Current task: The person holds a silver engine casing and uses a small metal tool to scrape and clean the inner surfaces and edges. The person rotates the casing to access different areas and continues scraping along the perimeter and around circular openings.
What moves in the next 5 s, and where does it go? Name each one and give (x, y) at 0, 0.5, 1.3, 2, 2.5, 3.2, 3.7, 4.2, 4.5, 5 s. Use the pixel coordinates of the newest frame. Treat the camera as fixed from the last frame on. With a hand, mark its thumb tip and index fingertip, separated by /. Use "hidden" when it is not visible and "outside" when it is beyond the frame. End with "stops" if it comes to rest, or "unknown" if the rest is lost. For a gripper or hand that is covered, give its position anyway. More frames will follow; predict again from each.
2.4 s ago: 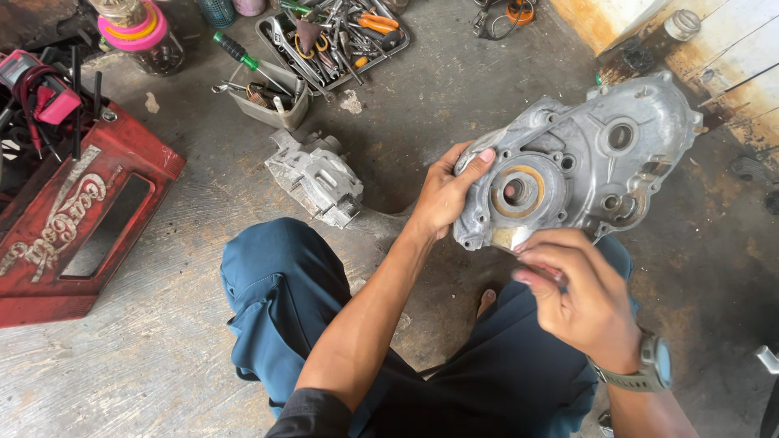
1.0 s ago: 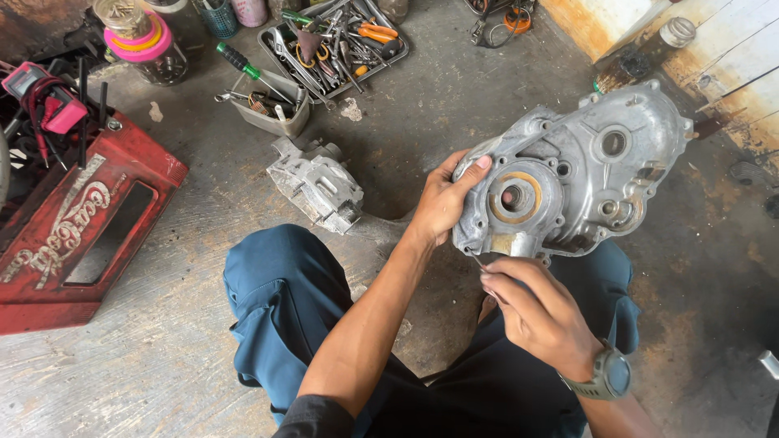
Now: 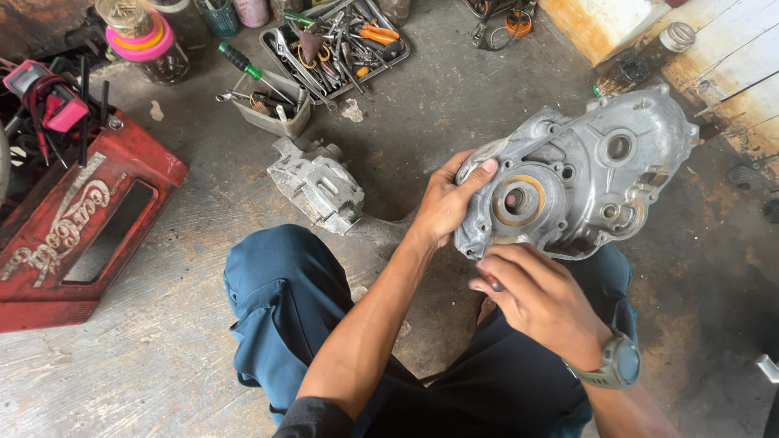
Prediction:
silver engine casing: (575, 174) (575, 176) (573, 175) (571, 179) (572, 178) (571, 180) (573, 178) (552, 175) (545, 177) (543, 203)
small scraper tool with reddish-brown handle: (489, 277) (490, 279) (510, 277) (460, 308) (453, 295) (475, 305) (582, 273) (606, 274) (626, 253) (615, 250)
left hand: (493, 165)/(494, 156) (496, 162)/(496, 155) (490, 164)/(492, 158) (484, 165)/(487, 161) (485, 165)/(488, 162) (487, 163)/(490, 160) (490, 162)/(492, 158) (467, 156)/(473, 149) (460, 153)/(464, 142) (484, 157)/(491, 149)
right hand: (475, 281)/(483, 270) (467, 291)/(489, 278) (497, 290)/(509, 273) (466, 315)/(468, 312) (456, 301)/(450, 289) (468, 320)/(475, 303) (571, 281)/(587, 264) (604, 274)/(600, 264) (633, 257)/(623, 245) (617, 246)/(610, 239)

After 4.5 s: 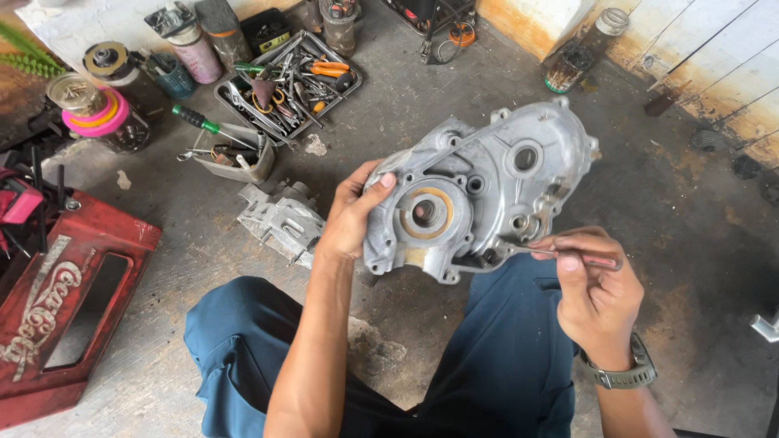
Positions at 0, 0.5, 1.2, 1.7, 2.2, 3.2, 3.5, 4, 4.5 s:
silver engine casing: (481, 190) (484, 215) (486, 214) (485, 212) (482, 210) stops
small scraper tool with reddish-brown handle: (562, 253) (559, 249) (514, 286) (484, 295) (470, 281) (480, 282) (481, 282) (478, 286) (484, 282)
left hand: (394, 181)/(401, 169) (417, 181)/(426, 170) (419, 182)/(409, 171) (433, 197)/(417, 171) stops
right hand: (567, 257)/(559, 245) (560, 245)/(553, 238) (517, 290)/(521, 277) (476, 305)/(475, 283) (470, 295)/(461, 278) (476, 290)/(471, 273) (478, 296)/(473, 275) (477, 298)/(475, 276) (480, 292)/(480, 272)

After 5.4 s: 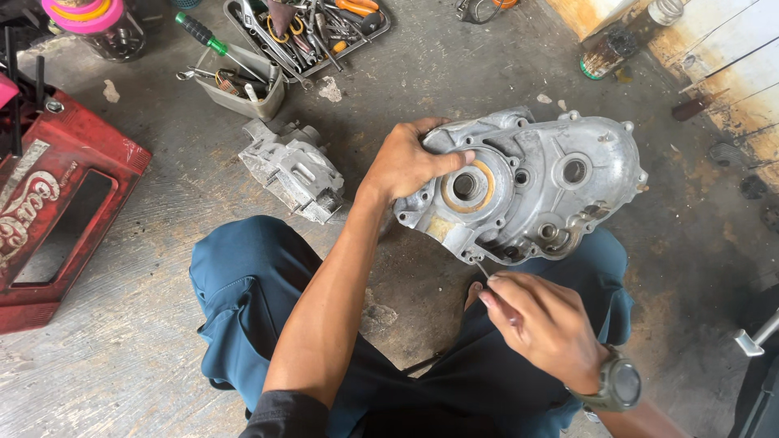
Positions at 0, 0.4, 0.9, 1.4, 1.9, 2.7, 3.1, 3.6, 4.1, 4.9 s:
small scraper tool with reddish-brown handle: (494, 287) (490, 281) (514, 267) (500, 256) (513, 255) (507, 257) (493, 262) (489, 271) (500, 267) (487, 291)
right hand: (481, 299)/(494, 286) (474, 295)/(486, 271) (509, 275)/(508, 256) (496, 260)/(495, 248) (514, 254)/(509, 246) (497, 260)/(501, 247) (475, 271)/(482, 253) (470, 279)/(477, 262) (490, 273)/(488, 258) (476, 293)/(480, 284)

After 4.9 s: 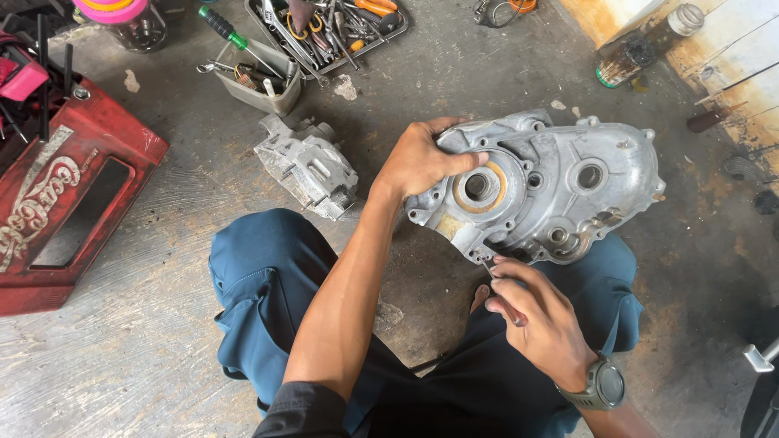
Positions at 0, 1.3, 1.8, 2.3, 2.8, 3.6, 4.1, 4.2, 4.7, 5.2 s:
small scraper tool with reddish-brown handle: (503, 293) (513, 284) (511, 282) (501, 280) (522, 285) (495, 286) (505, 290) (503, 288) (510, 280) (503, 289)
right hand: (491, 295)/(496, 286) (499, 293)/(503, 273) (499, 293)/(499, 275) (490, 286)/(491, 269) (516, 288)/(521, 276) (480, 294)/(487, 280) (495, 295)/(501, 283) (488, 292)/(496, 278) (501, 289)/(507, 274) (484, 293)/(494, 274)

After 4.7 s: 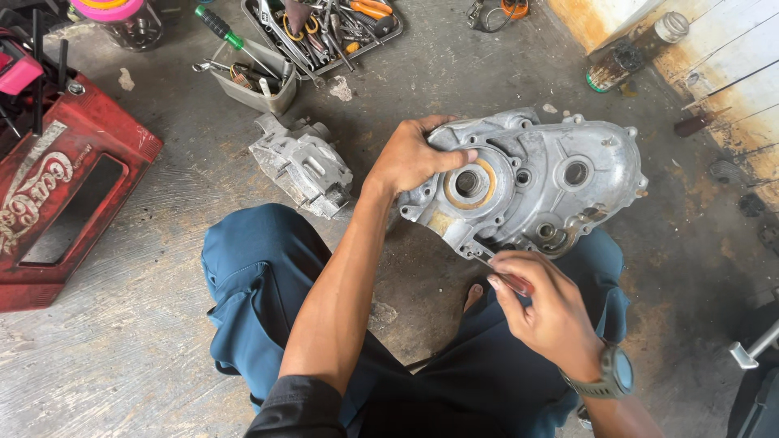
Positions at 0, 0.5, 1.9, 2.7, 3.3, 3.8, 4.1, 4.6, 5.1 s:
small scraper tool with reddish-brown handle: (502, 275) (495, 283) (513, 281) (522, 275) (523, 277) (505, 255) (502, 247) stops
right hand: (493, 284)/(498, 268) (476, 288)/(486, 268) (513, 288)/(519, 282) (524, 285)/(534, 279) (529, 285)/(537, 285) (503, 264)/(515, 257) (493, 255)/(490, 240) (492, 255)/(487, 248) (498, 255)/(492, 248)

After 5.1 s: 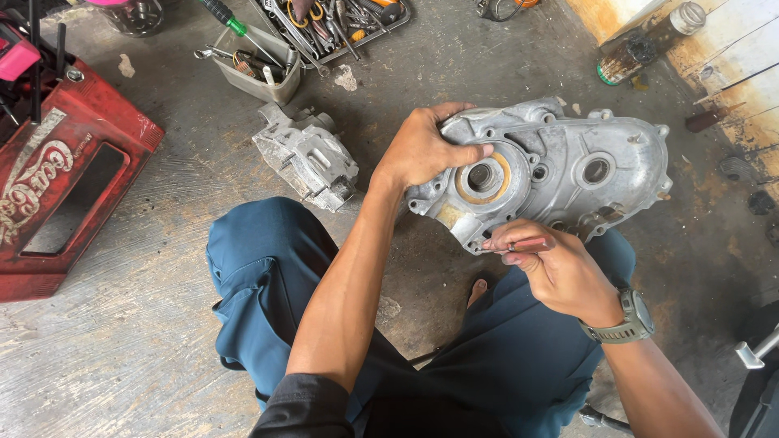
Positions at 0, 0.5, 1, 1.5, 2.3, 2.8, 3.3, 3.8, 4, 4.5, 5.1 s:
small scraper tool with reddish-brown handle: (515, 246) (501, 255) (526, 225) (521, 242) (515, 225) (508, 260) (513, 278) (504, 284) (498, 287) (508, 282) (514, 276)
right hand: (508, 253)/(502, 245) (489, 263)/(482, 253) (511, 237)/(504, 235) (505, 248)/(500, 243) (490, 231)/(491, 242) (485, 255)/(486, 250) (497, 270)/(495, 265) (484, 276)/(488, 268) (478, 279)/(480, 267) (489, 274)/(498, 270) (493, 267)/(497, 266)

